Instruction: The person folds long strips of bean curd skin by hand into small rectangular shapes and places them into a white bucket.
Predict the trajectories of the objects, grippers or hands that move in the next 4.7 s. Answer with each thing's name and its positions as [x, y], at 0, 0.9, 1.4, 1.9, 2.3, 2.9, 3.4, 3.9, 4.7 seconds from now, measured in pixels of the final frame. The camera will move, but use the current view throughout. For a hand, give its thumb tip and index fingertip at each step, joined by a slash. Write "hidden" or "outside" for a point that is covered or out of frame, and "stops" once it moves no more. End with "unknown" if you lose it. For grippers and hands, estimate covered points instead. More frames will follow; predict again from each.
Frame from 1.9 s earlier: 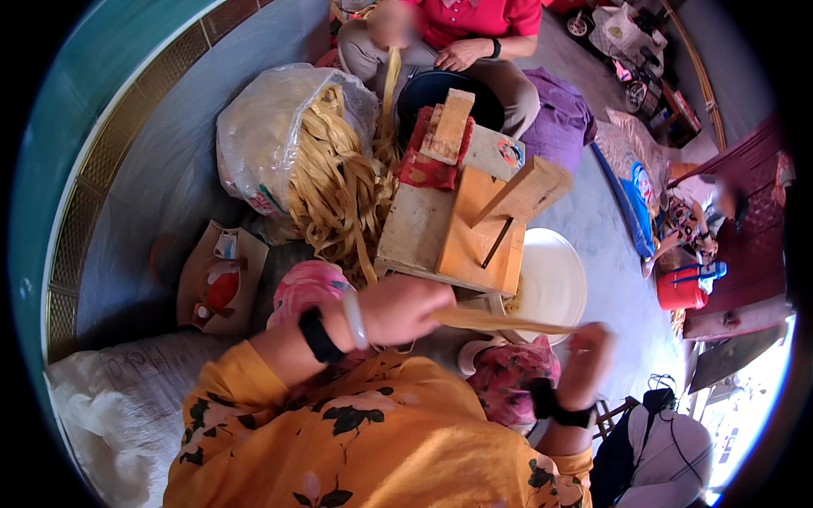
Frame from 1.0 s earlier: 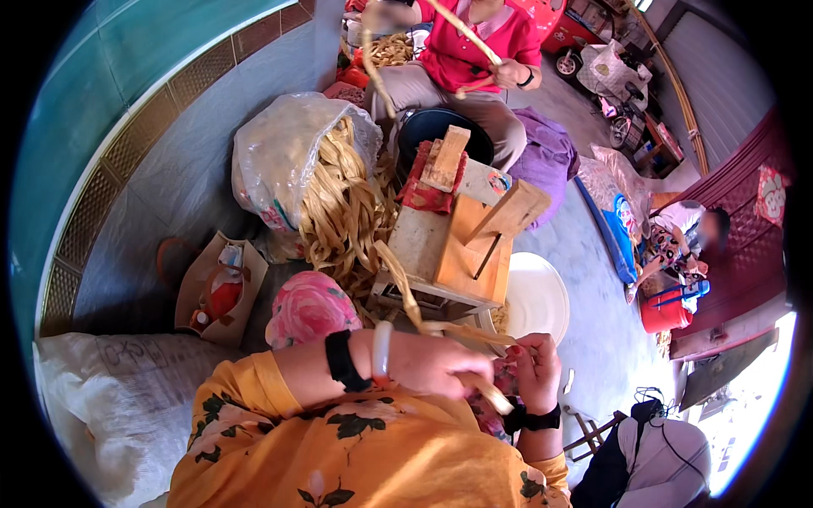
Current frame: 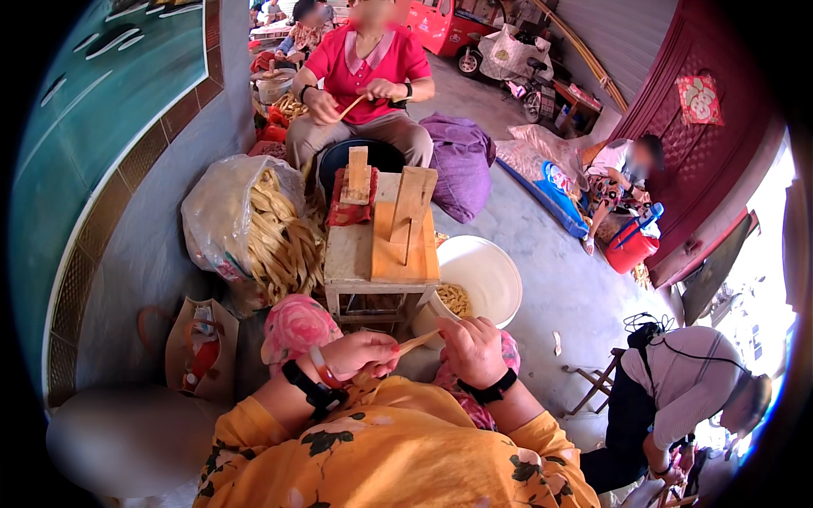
long bean curd skin strip: [417, 340] [400, 324] [415, 358] [389, 370] [411, 344] [397, 320] [399, 315] [384, 315] [401, 293]
left hand: [396, 346]/[391, 363] [394, 337]/[410, 319] [414, 352]/[419, 355] [389, 371]/[405, 363] [406, 339]/[409, 336] [400, 327]/[399, 318] [392, 321]/[399, 317] [375, 289]/[378, 292] [388, 292]/[386, 301]
right hand: [446, 335]/[443, 324] [410, 357]/[407, 351] [420, 348]/[423, 341] [402, 366]/[404, 358] [410, 327]/[414, 328] [415, 327]/[409, 307] [404, 327]/[408, 318] [408, 323]/[412, 338] [424, 297]/[426, 287]

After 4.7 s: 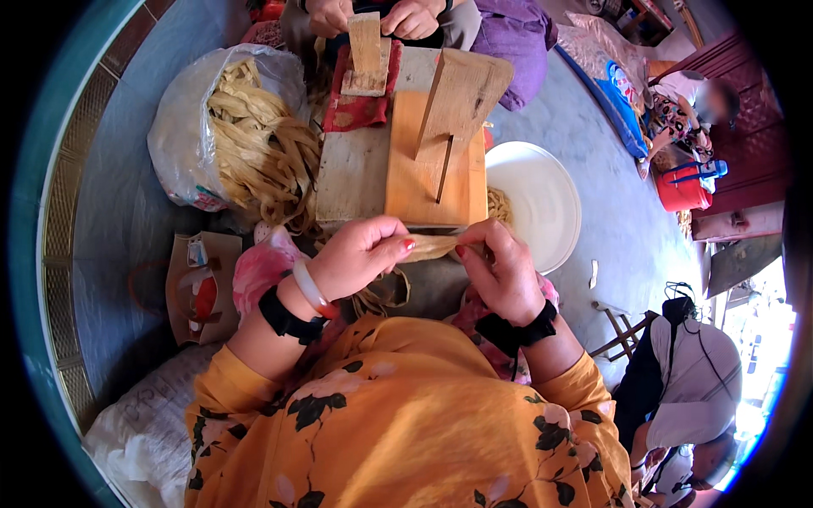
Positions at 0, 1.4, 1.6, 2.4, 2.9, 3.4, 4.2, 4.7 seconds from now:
long bean curd skin strip: [429, 246] [429, 301] [444, 305] [431, 276] [420, 286] [427, 245] [433, 268] [429, 314]
left hand: [410, 244]/[407, 254] [426, 320]/[430, 304] [426, 301]/[441, 282] [419, 281]/[428, 271] [408, 249]/[408, 249] [407, 237]/[406, 246] [410, 263]/[409, 276] [420, 308]/[433, 296]
right hand: [463, 254]/[468, 242] [438, 288]/[437, 284] [445, 275]/[437, 275] [438, 286]/[440, 294] [454, 295]/[455, 286] [462, 255]/[463, 243] [464, 269]/[459, 252] [441, 305]/[437, 300]

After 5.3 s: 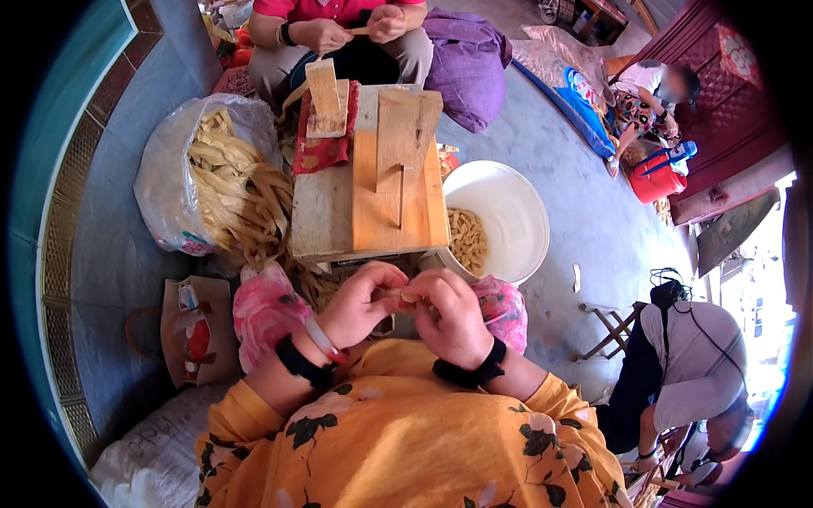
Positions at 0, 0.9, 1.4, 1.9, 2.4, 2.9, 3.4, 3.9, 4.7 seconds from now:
long bean curd skin strip: [404, 297] [395, 297] [397, 266] [379, 234] [407, 340] [400, 350] [397, 311] [370, 267] [408, 300]
small folded bean curd piece: hidden hidden hidden [436, 247] [454, 231] [472, 215] [490, 199] hidden hidden
left hand: [403, 301]/[402, 286] [373, 267]/[377, 266] [375, 258]/[377, 272] [382, 245]/[376, 234] [402, 340]/[427, 300] [398, 348]/[400, 328] [388, 310]/[389, 299] [349, 285]/[363, 280] [400, 303]/[407, 289]
right hand: [423, 300]/[415, 291] [421, 311]/[429, 307] [430, 272]/[431, 261] [452, 251]/[445, 236] [422, 340]/[416, 323] [411, 343]/[417, 341] [434, 313]/[433, 285] [421, 307]/[408, 288] [412, 304]/[408, 293]

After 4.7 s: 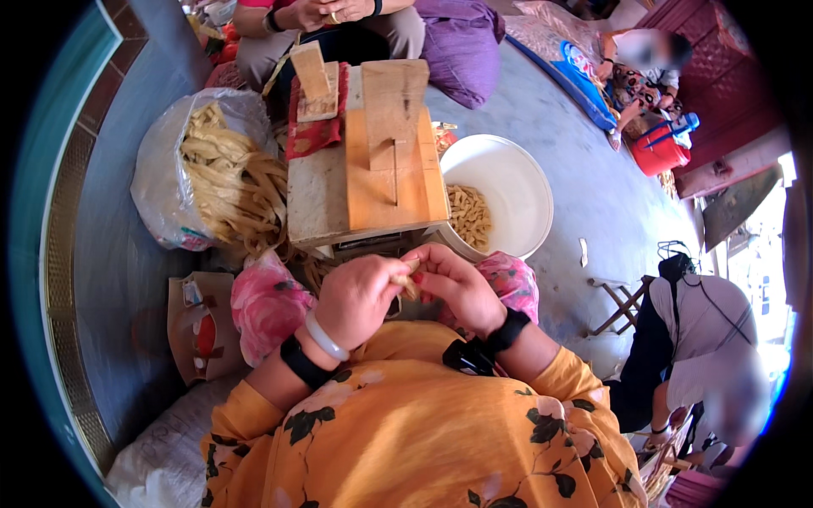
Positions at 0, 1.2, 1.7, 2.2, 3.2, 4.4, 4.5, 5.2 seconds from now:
long bean curd skin strip: [406, 279] [388, 271] [380, 194] [410, 289] [424, 298] [395, 298] [388, 293] [384, 197]
left hand: [399, 283]/[404, 268] [376, 245]/[379, 250] [369, 190]/[361, 195] [405, 274]/[411, 277] [418, 303]/[425, 286] [388, 258]/[387, 248] [384, 248]/[382, 238] [371, 189]/[363, 198]
right hand: [412, 283]/[406, 273] [417, 283]/[420, 276] [436, 192]/[438, 186] [424, 293]/[414, 269] [431, 272]/[423, 273] [408, 305]/[413, 294] [404, 308]/[413, 296] [442, 189]/[441, 176]

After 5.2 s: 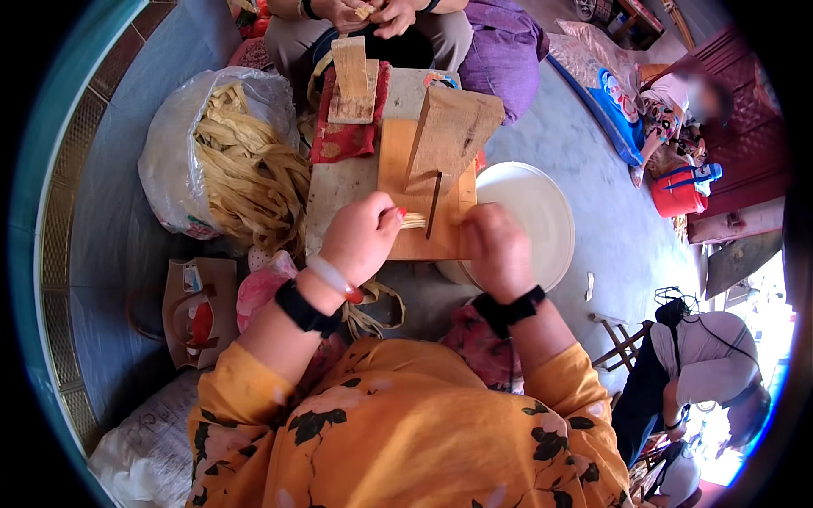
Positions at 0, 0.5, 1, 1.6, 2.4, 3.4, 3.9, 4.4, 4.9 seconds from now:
long bean curd skin strip: [412, 221] [410, 289] [421, 307] [444, 335] [435, 300] [417, 246] [425, 292] [424, 298] [434, 311]
left hand: [399, 211]/[389, 218] [381, 292]/[384, 308] [406, 325]/[421, 304] [432, 332]/[447, 320] [422, 311]/[432, 301] [394, 241]/[392, 253] [419, 276]/[420, 285] [411, 312]/[431, 296] [433, 322]/[440, 300]
right hand: [472, 222]/[473, 209] [456, 304]/[446, 293] [419, 346]/[416, 334] [444, 302]/[438, 301] [425, 321]/[437, 315] [456, 251]/[456, 242] [450, 296]/[444, 272] [433, 340]/[424, 334] [448, 296]/[442, 295]

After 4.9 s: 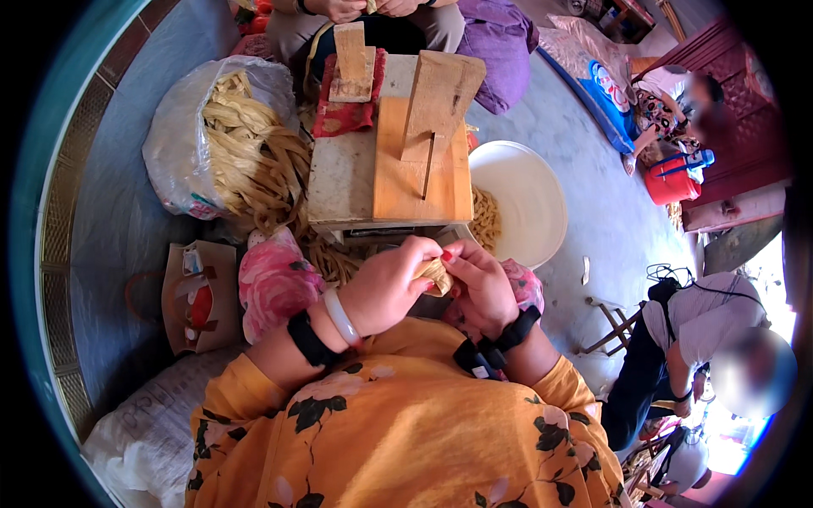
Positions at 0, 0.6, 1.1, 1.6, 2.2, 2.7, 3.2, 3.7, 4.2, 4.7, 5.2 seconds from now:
long bean curd skin strip: [433, 273] [422, 256] [406, 271] [415, 255] [418, 210] [400, 229] [423, 297] [431, 274] [422, 267] [403, 278] [415, 258]
left hand: [432, 283]/[439, 260] [422, 270]/[428, 257] [397, 230]/[401, 231] [401, 233]/[402, 243] [408, 202]/[403, 213] [392, 235]/[406, 238] [427, 302]/[431, 290] [423, 276]/[426, 261] [420, 279]/[430, 261] [390, 232]/[396, 236] [400, 237]/[402, 241]
right hand: [447, 259]/[440, 258] [445, 271]/[441, 263] [428, 299]/[440, 301] [441, 265]/[448, 257] [483, 210]/[481, 182] [439, 296]/[424, 274] [436, 288]/[438, 276] [442, 284]/[442, 256] [430, 288]/[437, 270] [427, 310]/[426, 300] [437, 272]/[442, 262]

